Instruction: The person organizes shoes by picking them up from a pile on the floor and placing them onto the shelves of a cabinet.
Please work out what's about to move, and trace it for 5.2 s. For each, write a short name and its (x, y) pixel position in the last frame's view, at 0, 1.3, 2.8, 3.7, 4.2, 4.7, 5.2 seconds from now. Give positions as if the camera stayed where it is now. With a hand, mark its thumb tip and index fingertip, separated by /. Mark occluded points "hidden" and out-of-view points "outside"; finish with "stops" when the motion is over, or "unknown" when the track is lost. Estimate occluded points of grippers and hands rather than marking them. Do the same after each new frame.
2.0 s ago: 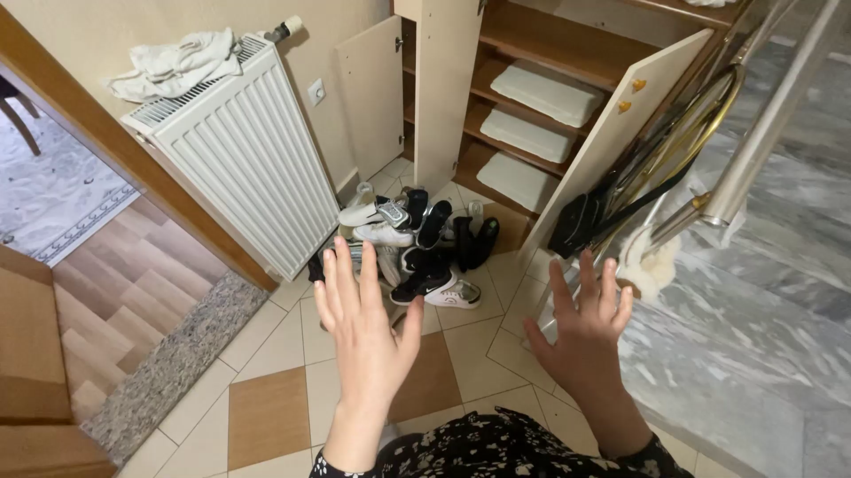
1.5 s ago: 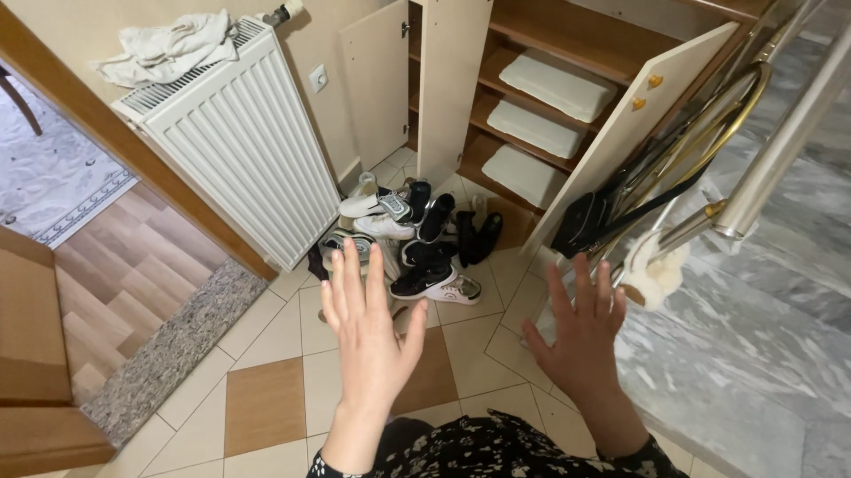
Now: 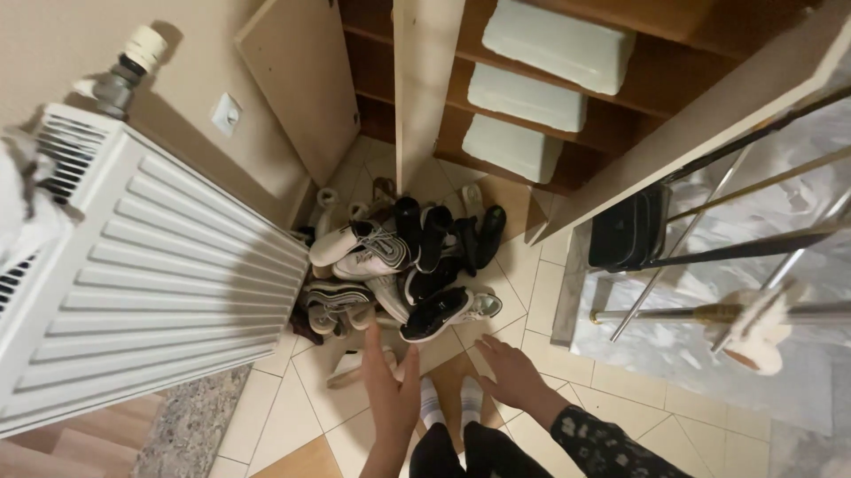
black Nike sneaker with white sole: (436, 313) (435, 319) (567, 275) (664, 276) (707, 261) (686, 160) (663, 60)
left hand: (413, 349)/(374, 319) (396, 326)/(373, 315) (629, 340)/(561, 282) (830, 396)/(697, 308) outside/(762, 298) (811, 195)/(716, 154) (733, 45)/(687, 35)
right hand: (479, 378)/(476, 341) (449, 326)/(454, 323) (661, 368)/(646, 319) (755, 455)/(737, 387) (807, 439)/(766, 373) (750, 270)/(729, 237) (771, 62)/(749, 67)

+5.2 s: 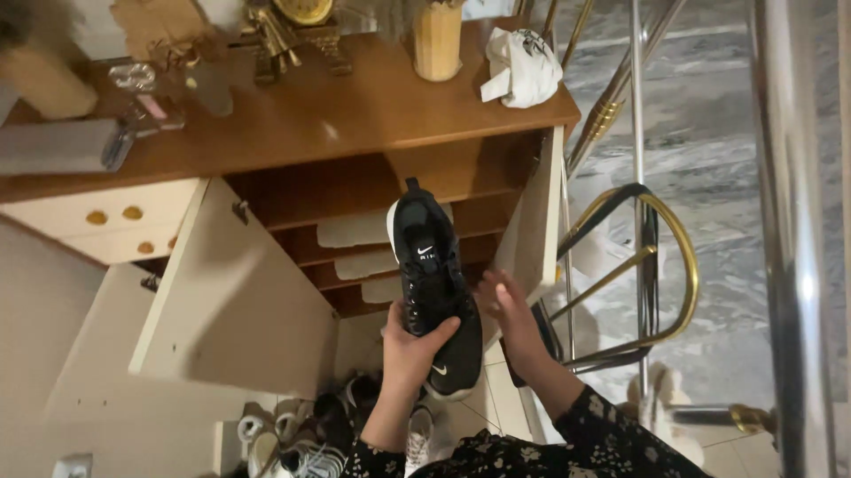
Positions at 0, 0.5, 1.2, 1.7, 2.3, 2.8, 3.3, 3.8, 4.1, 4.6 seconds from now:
black Nike sneaker with white sole: (433, 289) (471, 249) (480, 201) (491, 199) (502, 193) (503, 165) stops
cream cabinet door with two amber knobs: (532, 232) (565, 241) (553, 246) stops
left hand: (455, 321)/(425, 300) (490, 273)/(459, 258) (495, 214)/(471, 212) (503, 206)/(480, 206) (462, 250)/(450, 239) (434, 246)/(424, 240) (429, 244)/(420, 239) (424, 243)/(416, 239) stops
right hand: (504, 289)/(501, 271) (593, 261)/(579, 250) (507, 255)/(499, 261) (508, 247)/(506, 248) (519, 232)/(513, 234) (512, 197)/(503, 198) (503, 184)/(502, 183) stops

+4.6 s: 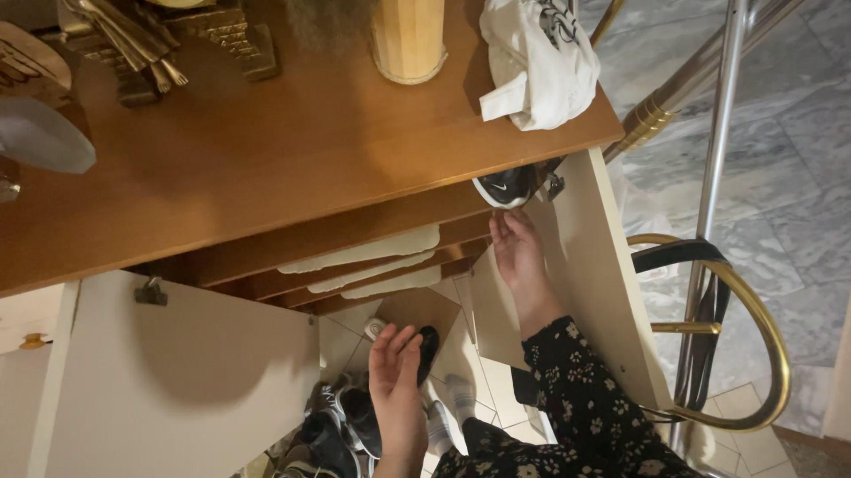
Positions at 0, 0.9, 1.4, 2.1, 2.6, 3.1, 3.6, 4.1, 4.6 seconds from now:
left hand: (407, 347)/(394, 328) (390, 391)/(373, 374) (375, 428)/(360, 406) outside outside outside outside outside outside
right hand: (505, 216)/(512, 210) (528, 313)/(544, 289) (529, 362)/(554, 329) outside/(512, 419) outside outside outside outside outside

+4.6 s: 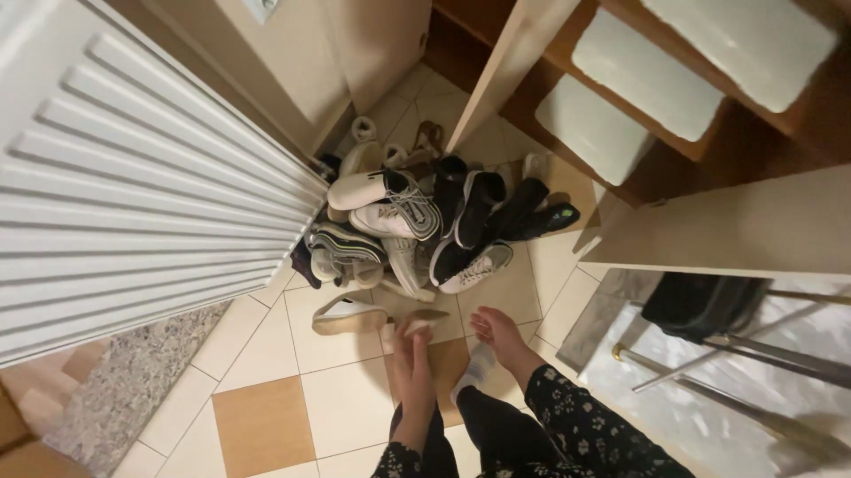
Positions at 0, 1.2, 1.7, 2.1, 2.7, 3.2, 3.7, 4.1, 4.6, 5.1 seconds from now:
black Nike sneaker with white sole: (453, 260) (450, 265) (478, 286) (544, 283) (759, 315) outside outside outside outside outside
left hand: (417, 337)/(410, 321) (398, 294)/(391, 283) (436, 307)/(432, 303) (538, 320)/(489, 285) (832, 445)/(701, 273) outside unknown
right hand: (481, 309)/(477, 310) (443, 278)/(435, 278) (485, 311)/(479, 314) (555, 341)/(540, 340) (739, 459)/(716, 396) outside outside outside outside outside

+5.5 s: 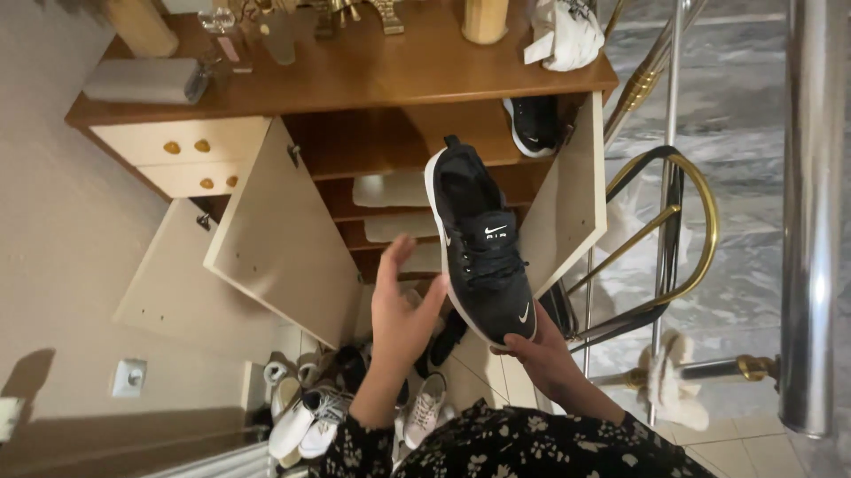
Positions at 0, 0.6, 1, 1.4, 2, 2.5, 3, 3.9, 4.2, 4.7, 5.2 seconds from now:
black Nike sneaker with white sole: (481, 248) (476, 188) (481, 160) (488, 155) (489, 155) (498, 150) (494, 146) (494, 144) (493, 147) (495, 142) (496, 139)
left hand: (443, 276)/(407, 235) (434, 246)/(417, 225) (434, 216)/(420, 199) (444, 202)/(431, 187) (455, 193)/(443, 180) (456, 187)/(444, 176) (454, 184)/(444, 176) (453, 190)/(442, 181) (447, 191)/(436, 181) stops
right hand: (506, 338)/(510, 294) (486, 246)/(492, 226) (485, 201)/(493, 189) (489, 185)/(496, 176) (489, 174)/(496, 167) (504, 162)/(500, 165) (494, 155)/(490, 160) (498, 154)/(494, 158) (502, 160)/(538, 157) (504, 151)/(548, 140) (525, 143)/(533, 133)

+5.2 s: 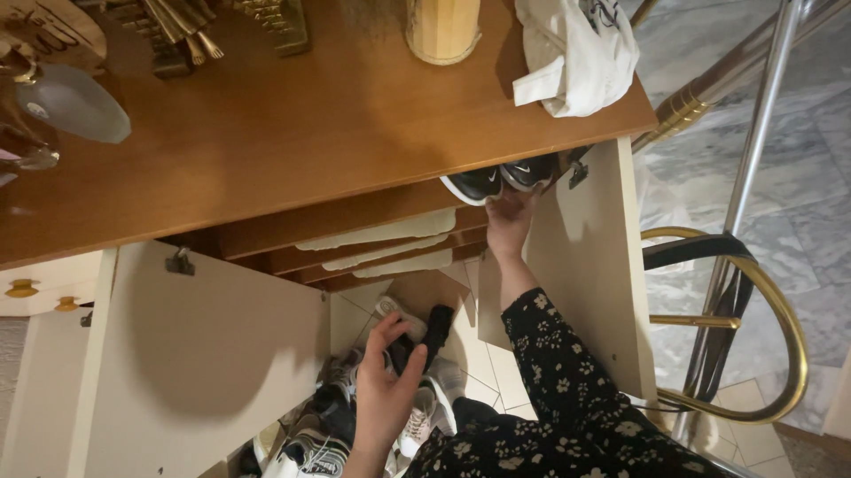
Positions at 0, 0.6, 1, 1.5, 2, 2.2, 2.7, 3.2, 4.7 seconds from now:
left hand: (418, 348)/(401, 320) (397, 355)/(381, 328) (328, 387)/(296, 367) outside/(251, 476) outside outside outside outside outside
right hand: (515, 190)/(524, 174) (489, 212)/(544, 204) (472, 277)/(515, 255) (437, 390)/(449, 344) (429, 468)/(429, 424) (437, 469)/(432, 431) outside/(446, 466) outside (431, 457)/(429, 438)

